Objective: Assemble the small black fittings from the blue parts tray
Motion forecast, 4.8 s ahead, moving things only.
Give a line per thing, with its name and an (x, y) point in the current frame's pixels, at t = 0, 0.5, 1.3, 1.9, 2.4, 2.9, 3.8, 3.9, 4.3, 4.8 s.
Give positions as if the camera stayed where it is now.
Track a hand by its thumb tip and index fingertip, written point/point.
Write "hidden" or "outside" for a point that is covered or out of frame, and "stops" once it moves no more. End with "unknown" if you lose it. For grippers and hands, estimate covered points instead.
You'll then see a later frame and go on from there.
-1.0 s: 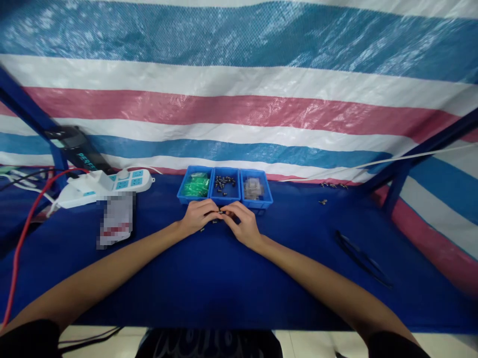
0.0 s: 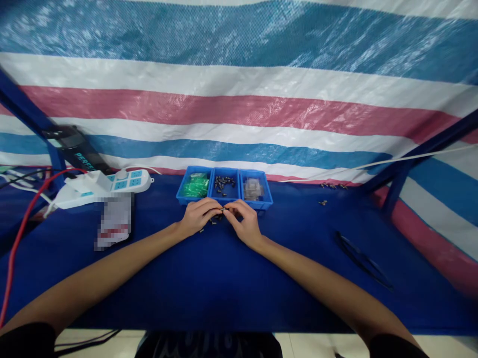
right hand: (226, 211)/(224, 209) (226, 212)/(224, 212) (228, 212)/(224, 208) (224, 216)/(222, 215) (226, 214)/(227, 220) (229, 210)/(226, 218) (228, 212)/(226, 215) (231, 210)/(228, 215) (260, 192)/(254, 189) (234, 198)/(230, 198)

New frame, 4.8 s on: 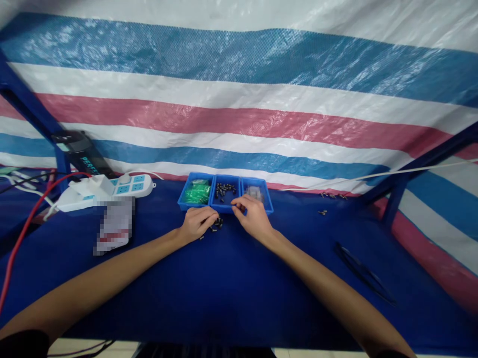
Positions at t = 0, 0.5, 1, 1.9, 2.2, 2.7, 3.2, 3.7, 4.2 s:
left hand: (216, 216)/(218, 218) (210, 209)/(215, 210) stops
right hand: (235, 206)/(231, 205) (211, 248)/(199, 240) (212, 249)/(207, 249) (231, 214)/(227, 205) (229, 216)/(223, 210) (222, 221)/(226, 220) (224, 221)/(230, 224) (227, 217)/(223, 222) (223, 220)/(223, 215)

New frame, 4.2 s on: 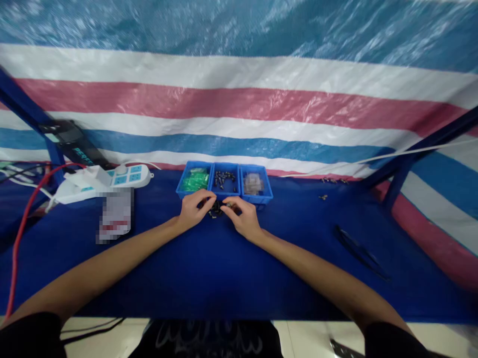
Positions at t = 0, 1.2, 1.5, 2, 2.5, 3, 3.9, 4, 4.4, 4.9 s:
right hand: (222, 209)/(222, 204) (234, 200)/(225, 197) (230, 202)/(224, 201) (224, 207)/(219, 204) (223, 208)/(222, 208) (225, 207)/(221, 209) (227, 205)/(225, 215) (229, 205)/(227, 216) (227, 205)/(225, 214) (226, 206)/(218, 203)

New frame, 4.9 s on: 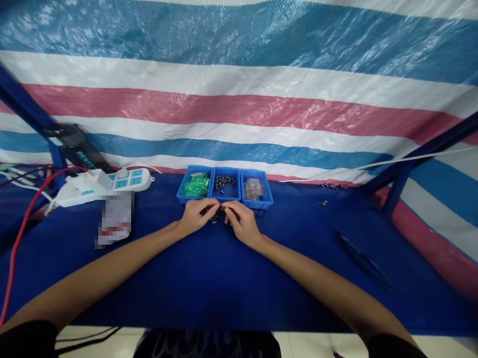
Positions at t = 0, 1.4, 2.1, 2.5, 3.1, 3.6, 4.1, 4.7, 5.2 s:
right hand: (227, 209)/(220, 206) (220, 217)/(228, 223) (222, 214)/(216, 212) (223, 213)/(220, 215) (221, 215)/(234, 228) (222, 215)/(236, 227) (223, 214)/(222, 212) (222, 216)/(219, 211) (225, 213)/(227, 227)

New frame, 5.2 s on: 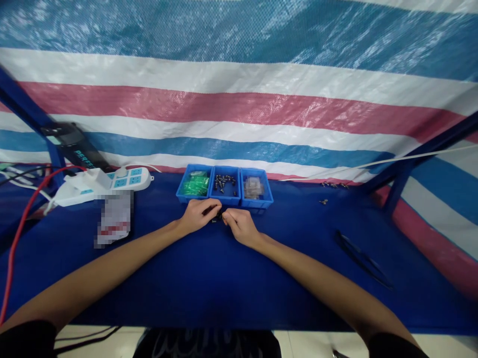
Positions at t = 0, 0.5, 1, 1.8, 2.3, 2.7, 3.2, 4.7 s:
right hand: (225, 212)/(227, 226) (222, 214)/(228, 225) (222, 214)/(230, 227) (220, 216)/(228, 227) (221, 215)/(225, 224) (221, 215)/(222, 220) (220, 216)/(222, 222) (217, 226)/(225, 228)

